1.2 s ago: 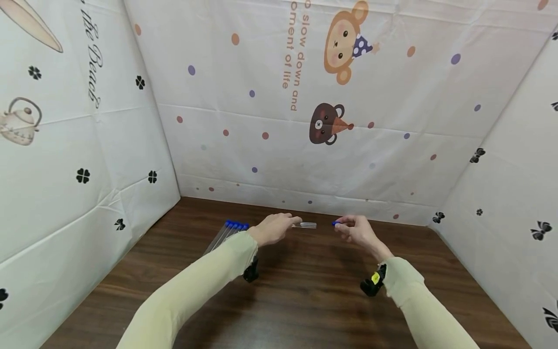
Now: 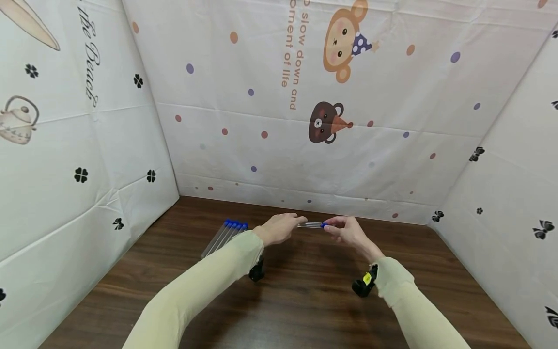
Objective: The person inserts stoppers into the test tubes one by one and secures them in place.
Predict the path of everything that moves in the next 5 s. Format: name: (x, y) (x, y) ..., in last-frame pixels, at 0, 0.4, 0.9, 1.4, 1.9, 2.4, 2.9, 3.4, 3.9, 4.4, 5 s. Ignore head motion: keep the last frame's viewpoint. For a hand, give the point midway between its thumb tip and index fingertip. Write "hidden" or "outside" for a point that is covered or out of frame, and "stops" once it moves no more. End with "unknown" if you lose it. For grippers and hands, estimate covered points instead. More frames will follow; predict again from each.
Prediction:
clear test tube: (299, 225) (300, 226) (300, 224) (300, 225) (299, 225) (299, 226) (298, 225) (297, 226) (298, 223) (297, 224) (279, 223)
blue stopper: (323, 225) (324, 226) (325, 224) (323, 225) (321, 225) (320, 225) (320, 225) (320, 226) (321, 222) (317, 218) (295, 208)
left hand: (301, 227) (302, 228) (301, 228) (301, 229) (300, 229) (298, 230) (300, 230) (301, 231) (302, 228) (299, 228) (284, 224)
right hand: (327, 228) (326, 229) (328, 225) (326, 228) (326, 229) (325, 228) (326, 229) (325, 227) (327, 224) (330, 222) (339, 224)

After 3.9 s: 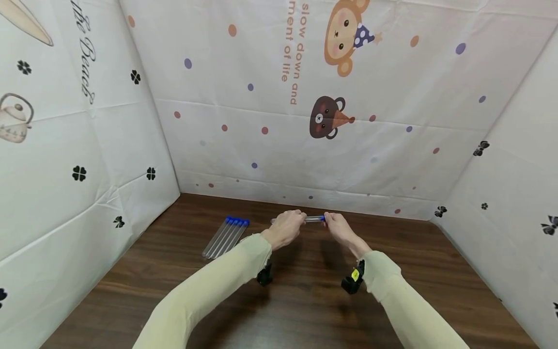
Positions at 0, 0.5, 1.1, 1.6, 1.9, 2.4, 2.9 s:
clear test tube: (299, 220) (298, 221) (280, 220) (253, 230) (246, 234) (243, 240) (239, 244)
blue stopper: (323, 219) (319, 215) (296, 205) (267, 211) (258, 213) (255, 219) (251, 219)
left hand: (303, 225) (300, 225) (285, 221) (260, 228) (250, 231) (248, 237) (246, 239)
right hand: (328, 221) (331, 219) (341, 221) (345, 223) stops

